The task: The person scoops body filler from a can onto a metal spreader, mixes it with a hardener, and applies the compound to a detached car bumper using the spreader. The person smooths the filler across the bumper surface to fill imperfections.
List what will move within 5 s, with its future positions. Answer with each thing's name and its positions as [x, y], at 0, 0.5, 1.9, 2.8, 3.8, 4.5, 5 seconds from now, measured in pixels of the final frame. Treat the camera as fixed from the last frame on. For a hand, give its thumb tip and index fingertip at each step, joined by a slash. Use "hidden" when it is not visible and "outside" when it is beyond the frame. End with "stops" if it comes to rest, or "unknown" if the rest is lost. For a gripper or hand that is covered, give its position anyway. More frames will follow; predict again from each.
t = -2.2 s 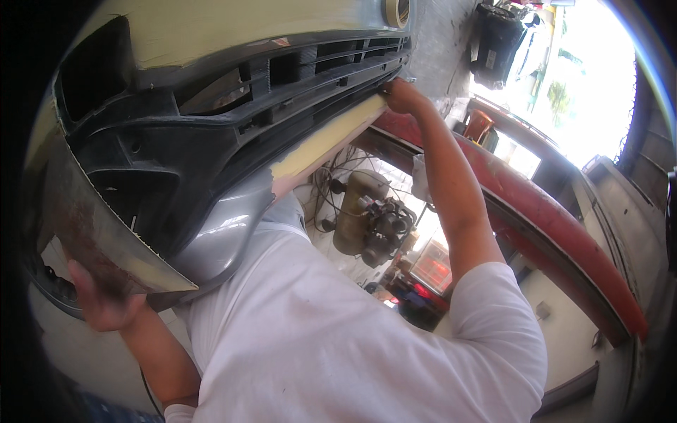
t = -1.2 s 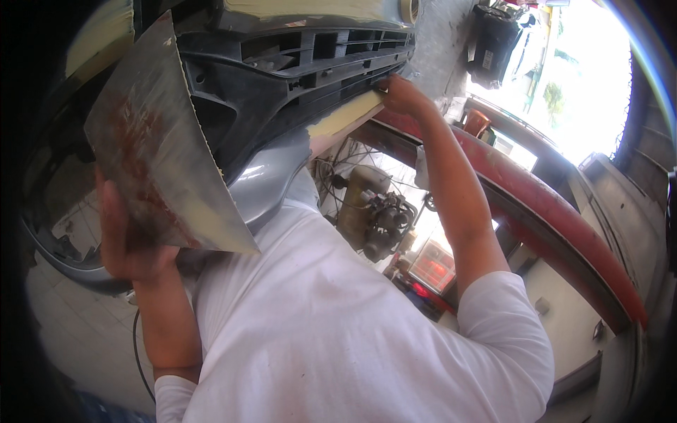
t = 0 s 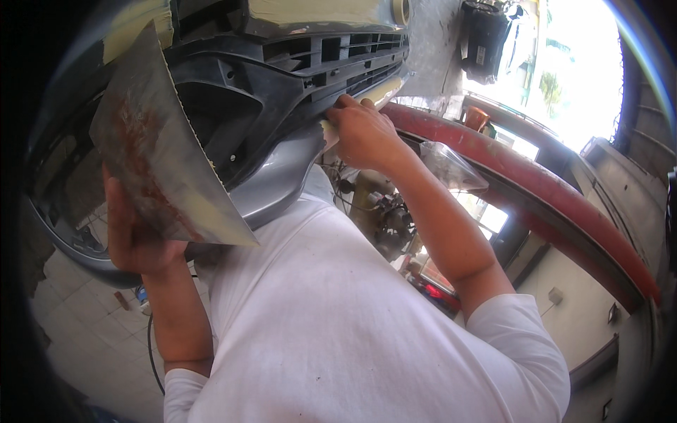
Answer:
large rust-stained metal mixing plate: [159, 153] [179, 145] [276, 110] [358, 93] [320, 81] [319, 87] [398, 107]
small metal filler spreader: [332, 125] [340, 216] [399, 82] [424, 120] [395, 88] [390, 107] [406, 151]
left hand: [112, 211]/[107, 169] [149, 172]/[142, 138] [291, 147]/[256, 109] [361, 90]/[339, 67] [314, 73]/[295, 49] [306, 81]/[294, 56] [394, 101]/[379, 84]
right hand: [349, 141]/[329, 122] [337, 271]/[319, 303] [404, 91]/[399, 79] [420, 137]/[424, 122] [399, 98]/[396, 81] [390, 123]/[387, 101] [395, 168]/[407, 152]

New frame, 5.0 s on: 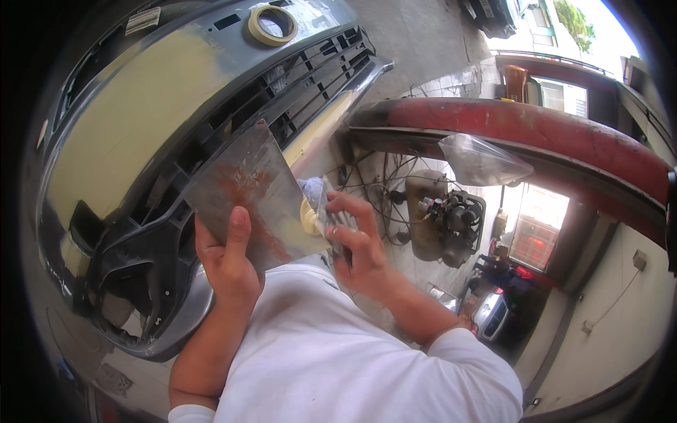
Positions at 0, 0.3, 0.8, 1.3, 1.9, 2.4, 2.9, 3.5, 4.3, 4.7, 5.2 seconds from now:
large rust-stained metal mixing plate: [257, 199] [210, 212] [167, 228] [155, 235] [144, 241] [138, 243] [139, 242] [199, 241] [121, 268] [120, 271] [123, 275]
small metal filler spreader: [331, 220] [374, 112] [352, 118] [335, 172] [364, 101] [341, 136] [318, 169] [317, 207] [349, 115] [324, 158] [300, 192]
left hand: [230, 211]/[226, 185] [186, 226]/[179, 199] [144, 245]/[139, 212] [133, 250]/[132, 216] [121, 259]/[119, 225] [118, 262]/[117, 228] [116, 260]/[118, 226] [169, 264]/[162, 226] [105, 287]/[100, 254] [103, 288]/[97, 253] [105, 291]/[100, 258]
right hand: [330, 242]/[319, 230] [383, 126]/[372, 105] [361, 130]/[348, 109] [354, 188]/[332, 165] [373, 112]/[361, 94] [353, 149]/[337, 125] [331, 193]/[308, 168] [327, 231]/[307, 217] [360, 130]/[347, 106] [336, 173]/[317, 145] [314, 213]/[286, 186]

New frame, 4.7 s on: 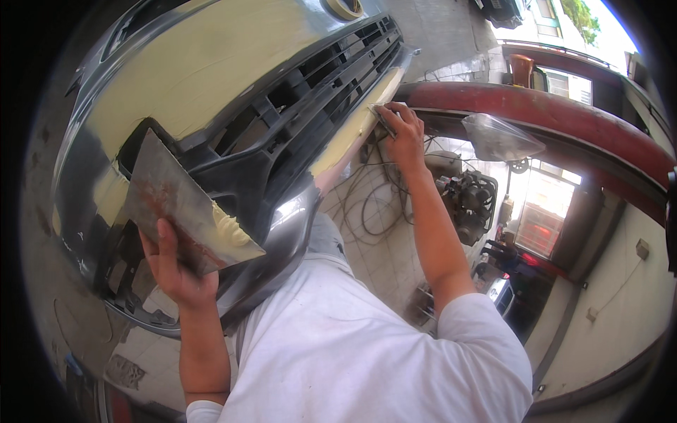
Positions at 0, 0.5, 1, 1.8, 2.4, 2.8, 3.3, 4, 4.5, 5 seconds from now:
large rust-stained metal mixing plate: [182, 208] [184, 214] [255, 193] [203, 224] [199, 224] [222, 212] [331, 193] [271, 196] [243, 223] [237, 227]
small metal filler spreader: [384, 119] [371, 144] [358, 243] [384, 117] [357, 162] [350, 237] [395, 188] [379, 111] [400, 95] [398, 86]
left hand: [157, 227]/[150, 191] [158, 233]/[152, 197] [234, 210]/[224, 181] [178, 248]/[167, 207] [176, 242]/[163, 201] [201, 230]/[192, 198] [325, 212]/[311, 192] [274, 208]/[235, 194] [244, 230]/[210, 222] [237, 238]/[199, 232]
right hand: [394, 133]/[380, 107] [381, 164]/[361, 137] [356, 260]/[358, 260] [391, 126]/[377, 105] [360, 184]/[335, 164] [353, 261]/[332, 262] [385, 217]/[378, 210] [382, 130]/[370, 118] [403, 113]/[392, 99] [400, 102]/[390, 87]

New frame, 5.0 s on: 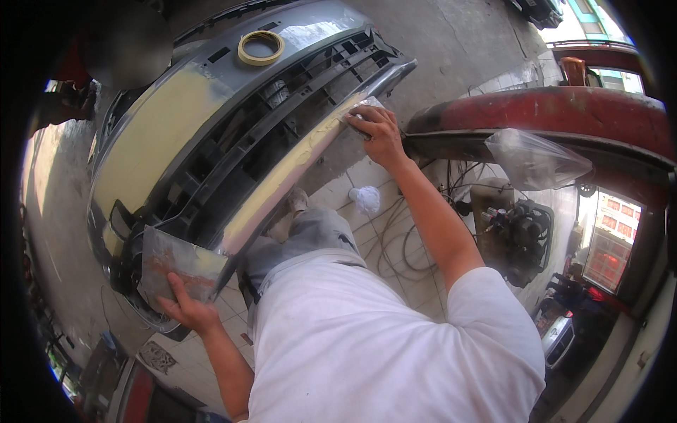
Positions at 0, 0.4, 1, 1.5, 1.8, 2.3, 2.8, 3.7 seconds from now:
large rust-stained metal mixing plate: [178, 268] [172, 266] [153, 277] [147, 274] [151, 266] [191, 280] [172, 235] [142, 269]
small metal filler spreader: [362, 115] [344, 149] [296, 209] [249, 240] [216, 312] [301, 250] [377, 118] [172, 227]
left hand: [168, 276]/[156, 267] [165, 278]/[156, 267] [139, 290]/[136, 272] [133, 285]/[131, 264] [141, 276]/[138, 251] [182, 286]/[178, 259] [159, 246]/[149, 227] [141, 284]/[133, 271]
right hand: [370, 134]/[349, 119] [356, 164]/[334, 148] [309, 225]/[281, 210] [259, 258]/[235, 247] [234, 312]/[192, 317] [321, 271]/[279, 263] [377, 132]/[368, 107] [180, 227]/[175, 204]

